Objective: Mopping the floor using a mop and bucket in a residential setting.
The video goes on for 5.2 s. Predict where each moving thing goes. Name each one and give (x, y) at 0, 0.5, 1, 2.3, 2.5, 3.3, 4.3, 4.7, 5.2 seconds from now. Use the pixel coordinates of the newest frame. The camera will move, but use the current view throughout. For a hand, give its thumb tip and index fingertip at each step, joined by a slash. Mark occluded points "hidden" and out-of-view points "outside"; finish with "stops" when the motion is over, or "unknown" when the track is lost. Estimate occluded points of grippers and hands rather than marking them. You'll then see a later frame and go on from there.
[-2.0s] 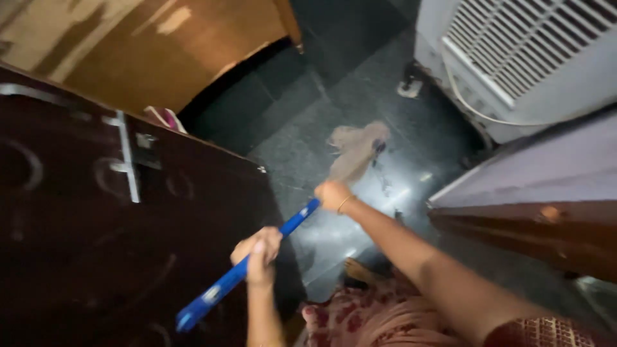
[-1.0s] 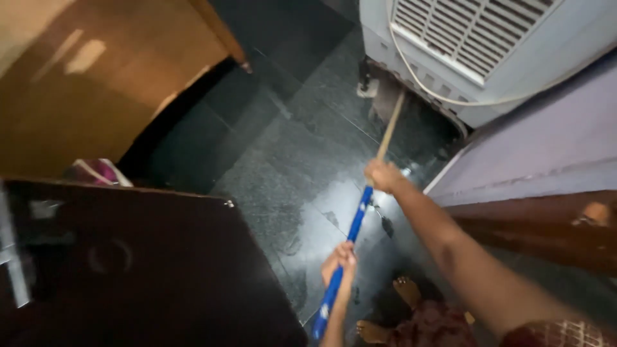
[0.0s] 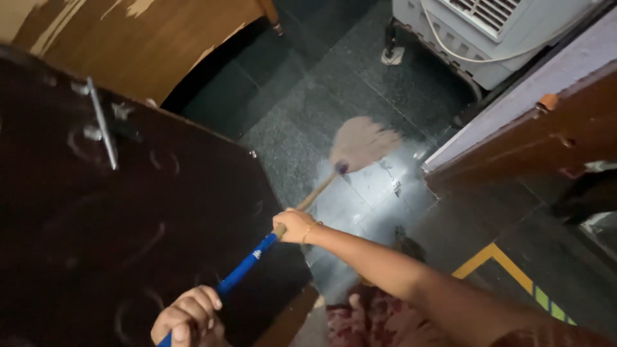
string mop with blue and wooden handle: (297, 212) (392, 236) outside outside outside outside outside outside outside
left hand: (184, 316)/(194, 331) (341, 323)/(339, 339) outside outside outside outside outside outside outside
right hand: (274, 237)/(274, 229) (362, 223)/(373, 224) (289, 331)/(299, 324) outside outside outside outside outside outside

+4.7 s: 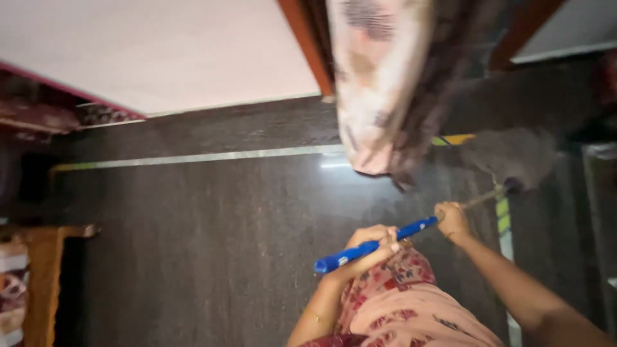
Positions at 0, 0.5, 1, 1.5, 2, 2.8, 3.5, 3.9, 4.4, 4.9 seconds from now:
string mop with blue and wooden handle: (447, 214) (254, 237) (271, 269) (420, 322) outside outside outside outside outside outside
left hand: (396, 246)/(381, 252) (230, 328)/(214, 343) outside outside outside outside outside outside outside outside
right hand: (435, 211)/(437, 210) (263, 230)/(271, 226) (274, 267)/(277, 262) (406, 287)/(412, 283) outside outside outside outside outside outside

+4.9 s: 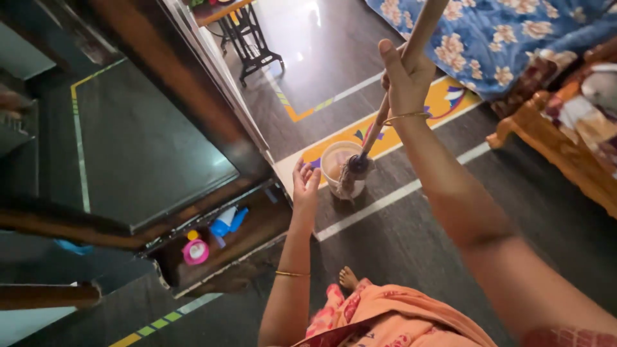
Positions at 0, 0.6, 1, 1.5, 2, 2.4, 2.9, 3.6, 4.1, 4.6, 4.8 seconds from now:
string mop with blue and wooden handle: (390, 96) (360, 112) (353, 38) (352, 90) (349, 31) (340, 35) (313, 123) (383, 177) (391, 144) (382, 138) (385, 133)
left hand: (319, 172)/(303, 159) (330, 140)/(315, 136) (340, 129)/(325, 130) (340, 129)/(333, 129) (359, 73)/(350, 73) (359, 4)/(350, 13) (352, 112)/(349, 118) (376, 156)/(367, 159) (333, 131)/(355, 121) (339, 100)/(352, 86) (341, 105)/(347, 94)
right hand: (386, 44)/(393, 66) (343, 115)/(349, 120) (335, 18)/(343, 32) (336, 88)/(345, 94) outside (352, 80)/(340, 72) (340, 89)/(332, 92) (343, 150)/(349, 162) (362, 109)/(362, 123) (353, 102)/(351, 117) (351, 90)/(337, 107)

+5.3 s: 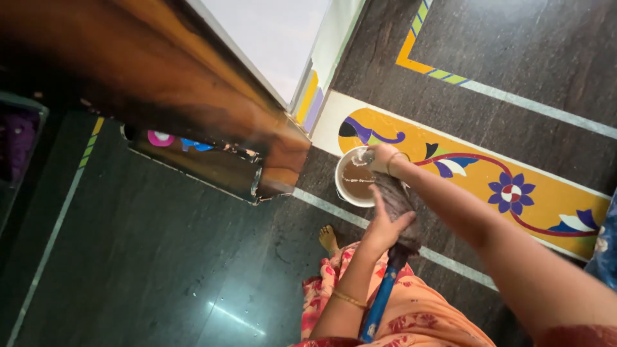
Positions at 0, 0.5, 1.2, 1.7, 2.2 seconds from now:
string mop with blue and wooden handle: (388, 284) (375, 274) (380, 276) (400, 258) (396, 247)
left hand: (412, 212)/(365, 187) (377, 196)/(389, 196) (375, 190)/(403, 192) (405, 182)/(392, 172) (404, 177)/(389, 166)
right hand: (361, 164)/(363, 149) (375, 143)/(373, 137) (370, 130)/(359, 124) (359, 155)/(363, 152) (368, 168)/(366, 155)

